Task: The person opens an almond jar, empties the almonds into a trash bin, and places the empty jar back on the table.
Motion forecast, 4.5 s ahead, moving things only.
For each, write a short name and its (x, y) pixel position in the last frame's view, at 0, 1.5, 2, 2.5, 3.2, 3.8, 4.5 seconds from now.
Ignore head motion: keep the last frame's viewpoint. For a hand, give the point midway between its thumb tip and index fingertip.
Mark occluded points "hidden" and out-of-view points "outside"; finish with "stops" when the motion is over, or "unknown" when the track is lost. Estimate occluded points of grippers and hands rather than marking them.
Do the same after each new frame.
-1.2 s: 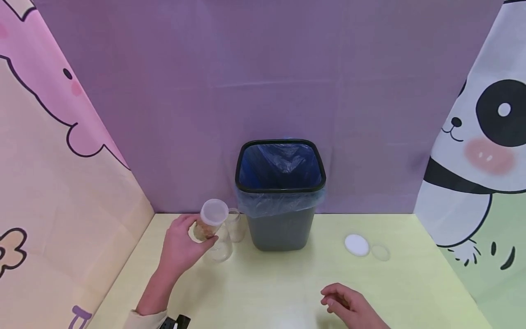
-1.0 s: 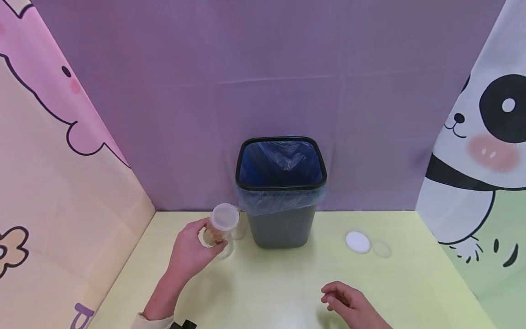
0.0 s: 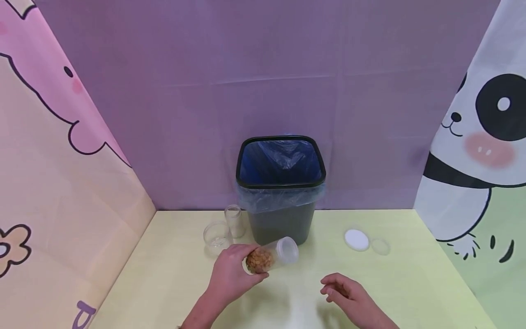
clear plastic almond jar: (270, 256) (293, 278) (291, 277) (288, 277) (287, 281) (288, 285) (287, 286)
translucent screw lid of the almond jar: (287, 250) (314, 273) (314, 271) (310, 272) (309, 276) (311, 282) (309, 281)
left hand: (257, 259) (277, 280) (273, 275) (270, 276) (270, 283) stops
right hand: (315, 282) (302, 270) (301, 267) (299, 267) (296, 275) (298, 271) (298, 282)

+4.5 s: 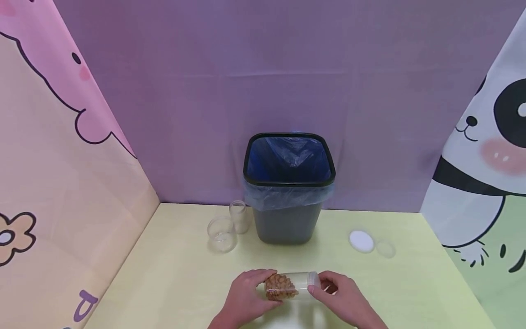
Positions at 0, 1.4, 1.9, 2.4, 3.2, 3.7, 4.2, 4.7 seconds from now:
translucent screw lid of the almond jar: (314, 281) (314, 287) (313, 291) (312, 294) (313, 291) stops

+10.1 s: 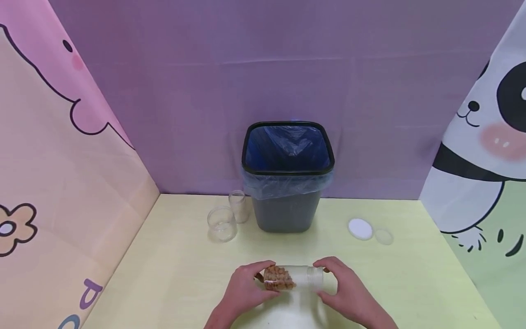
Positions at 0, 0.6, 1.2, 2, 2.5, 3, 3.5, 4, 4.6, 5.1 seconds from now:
clear plastic almond jar: (290, 278) (287, 279) (286, 278) (284, 279) (282, 280) (281, 281) (277, 281) stops
translucent screw lid of the almond jar: (318, 279) (330, 268) (334, 270) (356, 267) (372, 261) (376, 255) (373, 249) stops
left hand: (271, 276) (267, 275) (267, 275) (265, 277) (263, 278) (261, 279) (258, 279) stops
right hand: (308, 275) (322, 263) (319, 266) (341, 262) (358, 257) (365, 251) (363, 245) stops

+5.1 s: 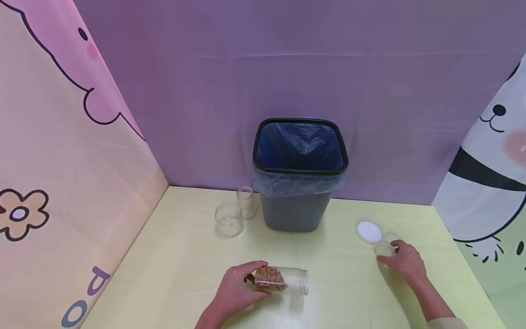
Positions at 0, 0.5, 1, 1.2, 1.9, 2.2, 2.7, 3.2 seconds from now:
right hand: (375, 248) (373, 247) (372, 242) (373, 226) (350, 185) (346, 168) (342, 153) (334, 149)

